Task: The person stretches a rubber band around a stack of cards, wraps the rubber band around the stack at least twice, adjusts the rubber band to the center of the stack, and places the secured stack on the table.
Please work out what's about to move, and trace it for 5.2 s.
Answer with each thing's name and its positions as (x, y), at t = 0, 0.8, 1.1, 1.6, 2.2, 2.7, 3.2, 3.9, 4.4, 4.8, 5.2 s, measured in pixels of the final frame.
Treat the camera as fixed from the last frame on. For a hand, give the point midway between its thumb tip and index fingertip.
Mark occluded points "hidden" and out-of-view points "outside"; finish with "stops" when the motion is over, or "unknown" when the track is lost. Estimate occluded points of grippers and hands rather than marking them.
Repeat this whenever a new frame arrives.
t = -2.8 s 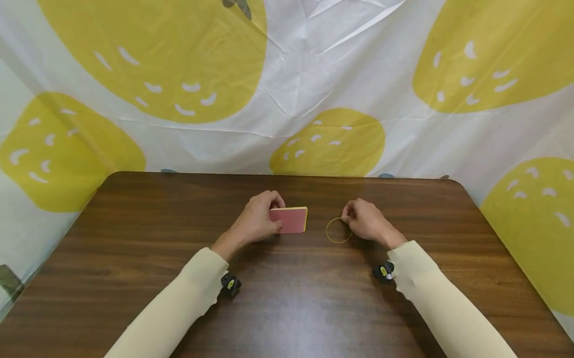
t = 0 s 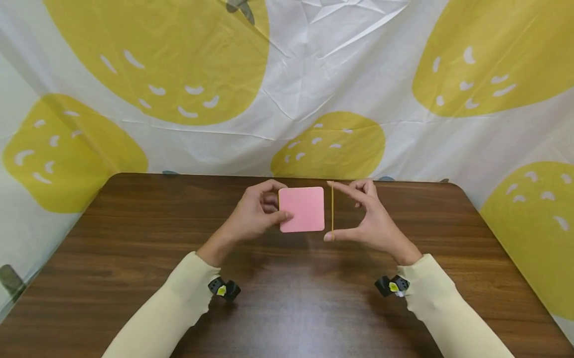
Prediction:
stack of pink cards: (301, 210) (304, 216) (302, 215) (309, 216) (299, 195) (282, 180) (278, 169) (301, 208) (305, 212) stops
yellow rubber band: (333, 211) (325, 218) (326, 217) (324, 218) (314, 211) (303, 202) (301, 182) (319, 207) stops
left hand: (295, 205) (298, 210) (296, 210) (300, 210) (292, 193) (277, 183) (273, 175) (293, 203) (300, 209) stops
right hand: (329, 208) (322, 217) (322, 216) (320, 216) (312, 233) (313, 228) (325, 198) (326, 205) (331, 207) (326, 194) (326, 197)

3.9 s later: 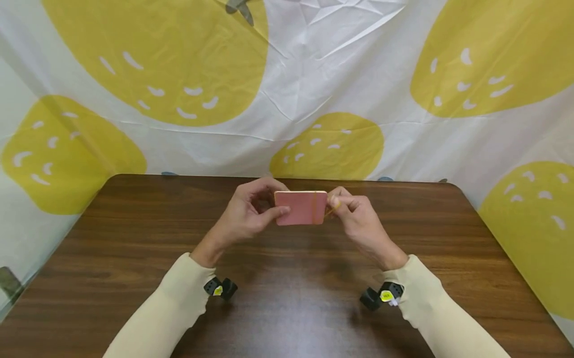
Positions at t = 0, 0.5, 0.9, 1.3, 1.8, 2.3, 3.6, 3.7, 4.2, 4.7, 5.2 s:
stack of pink cards: (300, 208) (304, 212) (302, 212) (304, 210) (305, 209) (308, 210) (314, 216) stops
left hand: (292, 203) (299, 209) (297, 207) (299, 206) (298, 197) (301, 198) (307, 200) stops

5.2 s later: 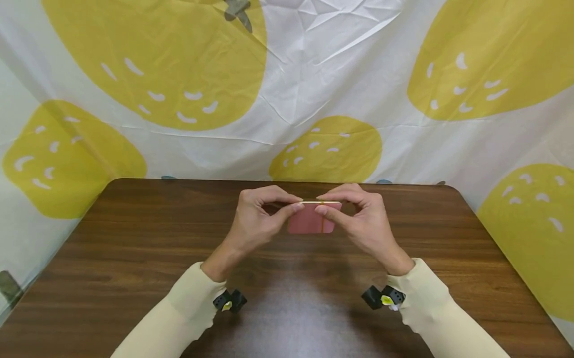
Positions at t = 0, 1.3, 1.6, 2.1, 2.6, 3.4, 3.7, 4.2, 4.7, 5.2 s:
stack of pink cards: (312, 217) (313, 222) (312, 218) (313, 219) (314, 222) (306, 209) (304, 203) (310, 194) (313, 183) (314, 183)
yellow rubber band: (323, 217) (321, 223) (320, 219) (322, 219) (321, 223) (310, 207) (310, 203) (316, 194) (318, 183) (318, 183)
left hand: (305, 203) (309, 206) (304, 204) (308, 206) (309, 208) (295, 193) (292, 187) (295, 184) (299, 205) (300, 206)
right hand: (320, 203) (318, 208) (319, 204) (318, 205) (316, 210) (318, 218) (319, 224) (321, 214) (323, 205) (321, 204)

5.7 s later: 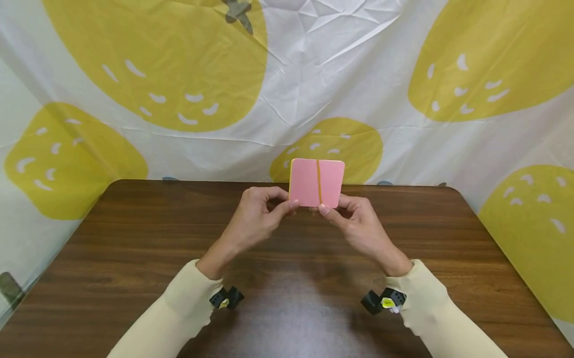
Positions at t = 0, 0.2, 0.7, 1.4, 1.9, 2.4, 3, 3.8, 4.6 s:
stack of pink cards: (317, 183) (319, 184) (323, 186) (322, 185) (324, 188) (322, 188) (310, 191) (311, 199) (308, 204)
yellow rubber band: (319, 183) (320, 184) (323, 186) (322, 185) (323, 188) (320, 187) (310, 191) (311, 199) (307, 204)
right hand: (318, 206) (318, 208) (316, 208) (319, 206) (316, 210) (316, 211) (334, 194) (331, 202) (325, 202)

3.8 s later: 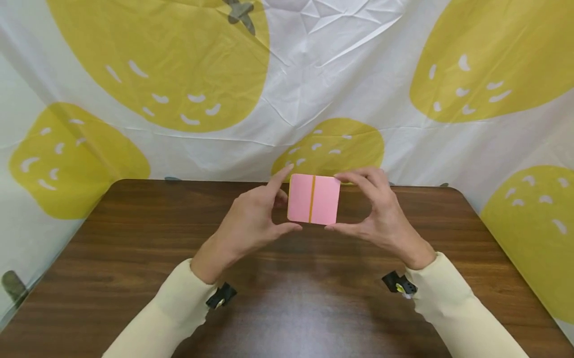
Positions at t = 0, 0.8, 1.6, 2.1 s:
stack of pink cards: (313, 199) (309, 203) (302, 217) (296, 223)
yellow rubber band: (312, 199) (308, 203) (301, 217) (295, 223)
left hand: (300, 198) (299, 200) (295, 217) (291, 224)
right hand: (333, 202) (326, 202) (315, 217) (308, 225)

